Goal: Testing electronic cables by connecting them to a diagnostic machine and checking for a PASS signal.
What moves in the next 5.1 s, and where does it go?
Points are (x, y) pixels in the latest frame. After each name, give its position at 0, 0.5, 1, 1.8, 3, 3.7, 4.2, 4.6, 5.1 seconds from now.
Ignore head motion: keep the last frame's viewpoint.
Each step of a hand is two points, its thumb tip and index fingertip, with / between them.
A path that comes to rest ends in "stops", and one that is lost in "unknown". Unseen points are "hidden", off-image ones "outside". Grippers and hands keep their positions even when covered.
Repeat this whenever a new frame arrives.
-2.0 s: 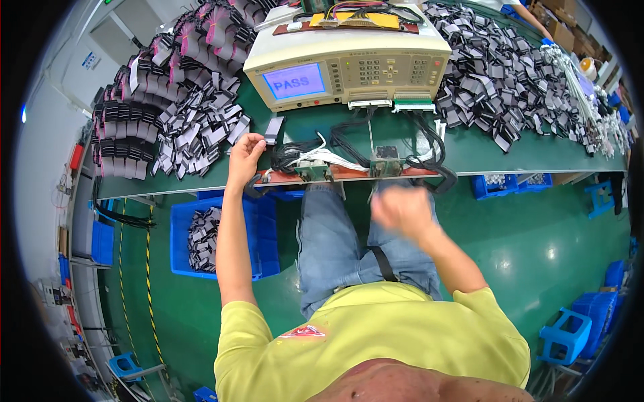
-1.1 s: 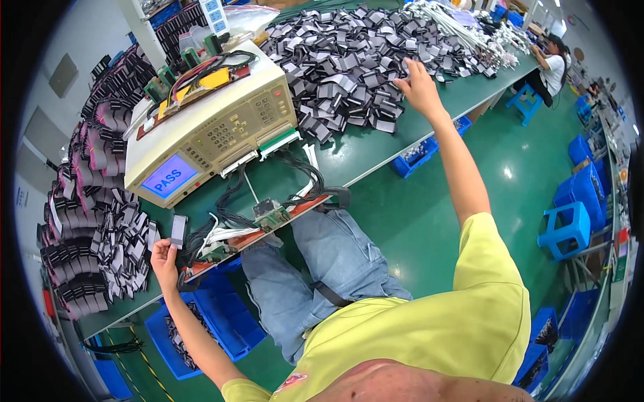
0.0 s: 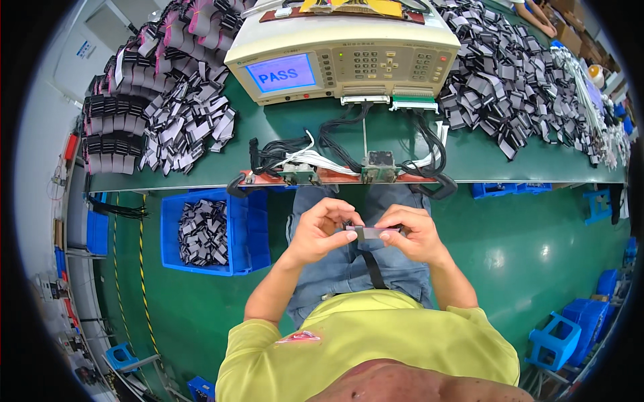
short grey ribbon cable with black connectors: (369, 232) (369, 226) (368, 189) (367, 183) (363, 184) (373, 189) stops
short grey ribbon cable with black connectors: hidden hidden hidden hidden hidden hidden hidden (217, 106) (232, 123)
left hand: (356, 237)/(354, 209) (353, 230)/(347, 215) (353, 197)/(347, 185) (351, 193)/(347, 177) (361, 189)/(357, 178) (246, 130)/(239, 128) (228, 123)/(221, 112) (218, 116)/(213, 107) (239, 131)/(234, 134)
right hand: (379, 233)/(377, 226) (387, 232)/(390, 221) (390, 191)/(400, 180) (390, 181)/(402, 177) (367, 186)/(373, 185) (380, 195)/(388, 190) (375, 197)/(381, 190) (374, 197)/(380, 191) (369, 203)/(385, 201)

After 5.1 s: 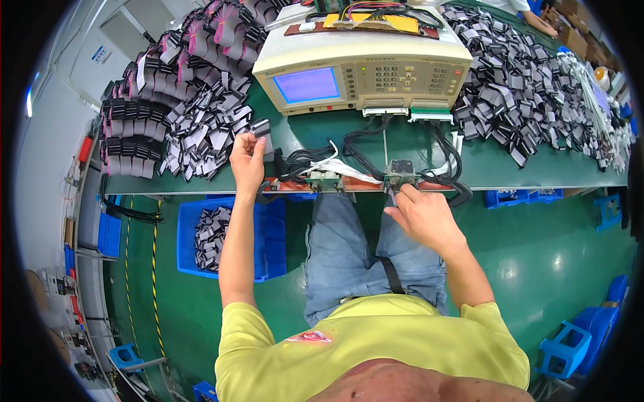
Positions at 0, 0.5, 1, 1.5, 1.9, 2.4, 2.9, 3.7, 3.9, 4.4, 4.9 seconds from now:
short grey ribbon cable with black connectors: (392, 195) (489, 155) (553, 124) hidden hidden hidden hidden hidden hidden hidden hidden
short grey ribbon cable with black connectors: (259, 130) (283, 142) (284, 139) (342, 201) (390, 226) (395, 200) (392, 194) (385, 214) (392, 199) (388, 187) (386, 186)
left hand: (265, 138)/(260, 141) (274, 144)/(271, 143) (275, 143)/(272, 141) (328, 198)/(328, 192) (375, 238)/(375, 221) (379, 211)/(373, 199) (377, 206)/(373, 192) (384, 218)/(382, 205) (391, 207)/(386, 193) (384, 200)/(382, 180) (382, 193)/(381, 180)
right hand: (391, 209)/(406, 208) (376, 241)/(388, 245) (546, 129)/(555, 124) (431, 220)/(437, 204) (407, 228)/(410, 216) (412, 202)/(421, 191) (412, 195)/(422, 189) (380, 222)/(390, 206) (389, 205)/(398, 201) (387, 193)/(395, 191) (385, 188)/(397, 194)

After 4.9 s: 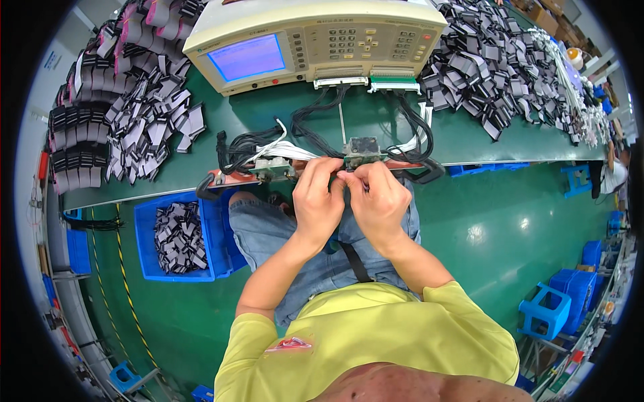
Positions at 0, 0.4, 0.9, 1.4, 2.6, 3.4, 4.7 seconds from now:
short grey ribbon cable with black connectors: (345, 169) (360, 177) (354, 175) (350, 170) (519, 88) hidden hidden
short grey ribbon cable with black connectors: hidden hidden (199, 115) (202, 111) (202, 108) (353, 205) (353, 177)
left hand: (340, 177)/(338, 162) (288, 160)/(282, 153) (204, 121)/(190, 128) (201, 119)/(194, 121) (199, 116)/(196, 116) (341, 211)/(334, 205) (340, 187)/(330, 176)
right hand: (344, 172)/(359, 177) (359, 181)/(371, 176) (350, 188)/(362, 183) (348, 188)/(364, 184) (511, 89)/(520, 89) (371, 207)/(371, 186) (376, 177)/(385, 166)

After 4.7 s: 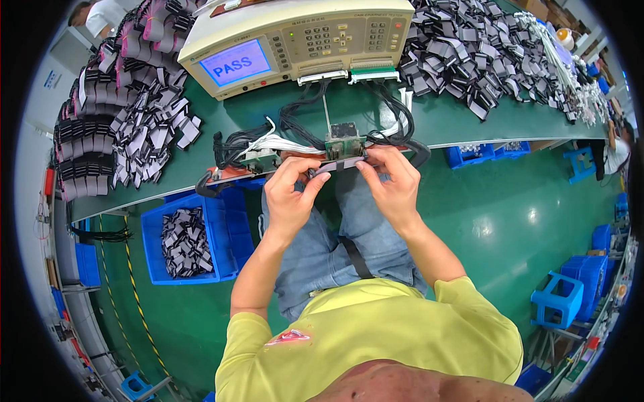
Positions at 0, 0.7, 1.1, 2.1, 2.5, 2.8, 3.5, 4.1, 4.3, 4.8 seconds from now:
short grey ribbon cable with black connectors: (339, 165) (339, 159) (331, 178) (329, 162) (329, 161) (331, 161) (332, 159) (344, 162) stops
left hand: (327, 175)/(317, 165) (327, 171)/(319, 159) (325, 190)/(323, 173) (329, 168)/(323, 156) (329, 168)/(323, 156) (329, 168)/(323, 157) (331, 165)/(326, 158) (217, 136)/(211, 137) (201, 128)/(185, 127) (204, 132)/(200, 130)
right hand: (361, 164)/(369, 153) (358, 153)/(368, 148) (334, 182)/(342, 162) (331, 163)/(338, 161) (332, 164)/(339, 161) (332, 164)/(339, 163) (333, 161)/(343, 162) (346, 169)/(353, 163) (346, 169)/(350, 163) (352, 166)/(354, 163)

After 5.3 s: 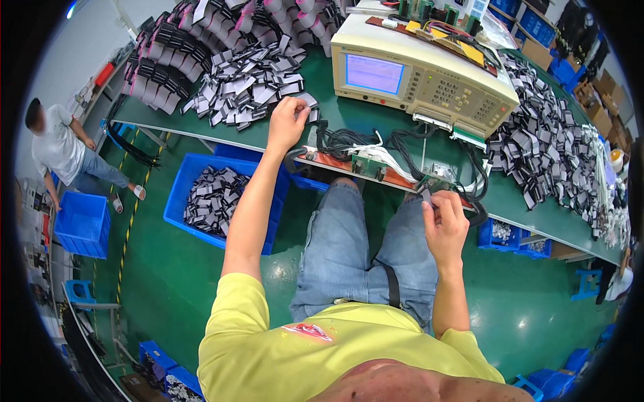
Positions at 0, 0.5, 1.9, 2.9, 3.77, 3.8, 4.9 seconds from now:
short grey ribbon cable with black connectors: (427, 197) (432, 195) (560, 169) hidden hidden hidden hidden
short grey ribbon cable with black connectors: (301, 109) (314, 103) (289, 112) (410, 208) (400, 239) (402, 238) (413, 196)
left hand: (307, 110)/(303, 105) (319, 112)/(315, 106) (299, 113)/(297, 108) (396, 228)/(390, 221) (392, 244)/(397, 227) (390, 244)/(395, 227) (396, 199)/(396, 183)
right hand: (427, 204)/(433, 202) (430, 198)/(440, 205) (561, 169)/(566, 167) (415, 230)/(416, 221) (418, 243)/(411, 236) (418, 243)/(413, 236) (434, 202)/(444, 200)

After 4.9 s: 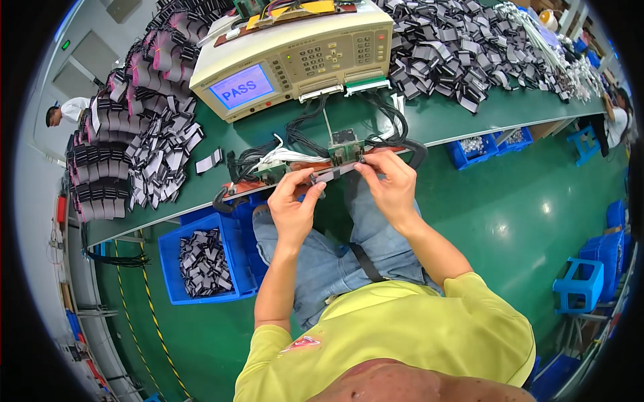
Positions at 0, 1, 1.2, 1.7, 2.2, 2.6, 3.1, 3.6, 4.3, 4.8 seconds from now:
short grey ribbon cable with black connectors: (335, 172) (339, 171) (333, 186) (331, 167) (331, 167) (332, 165) (344, 167) (346, 167) (346, 166) (341, 162)
left hand: (322, 184)/(312, 170) (326, 188)/(320, 175) (331, 193)/(326, 179) (330, 177)/(324, 164) (330, 174)/(326, 161) (330, 167)/(326, 161) (218, 155)/(212, 148) (212, 165)/(206, 155) stops
right hand: (359, 165)/(367, 158) (351, 166)/(363, 156) (333, 193)/(340, 177) (333, 170)/(340, 168) (335, 167)/(340, 165) (333, 162)/(346, 164) (347, 174)/(355, 165) (348, 177)/(354, 168) (346, 174)/(359, 173) (344, 168)/(355, 170)

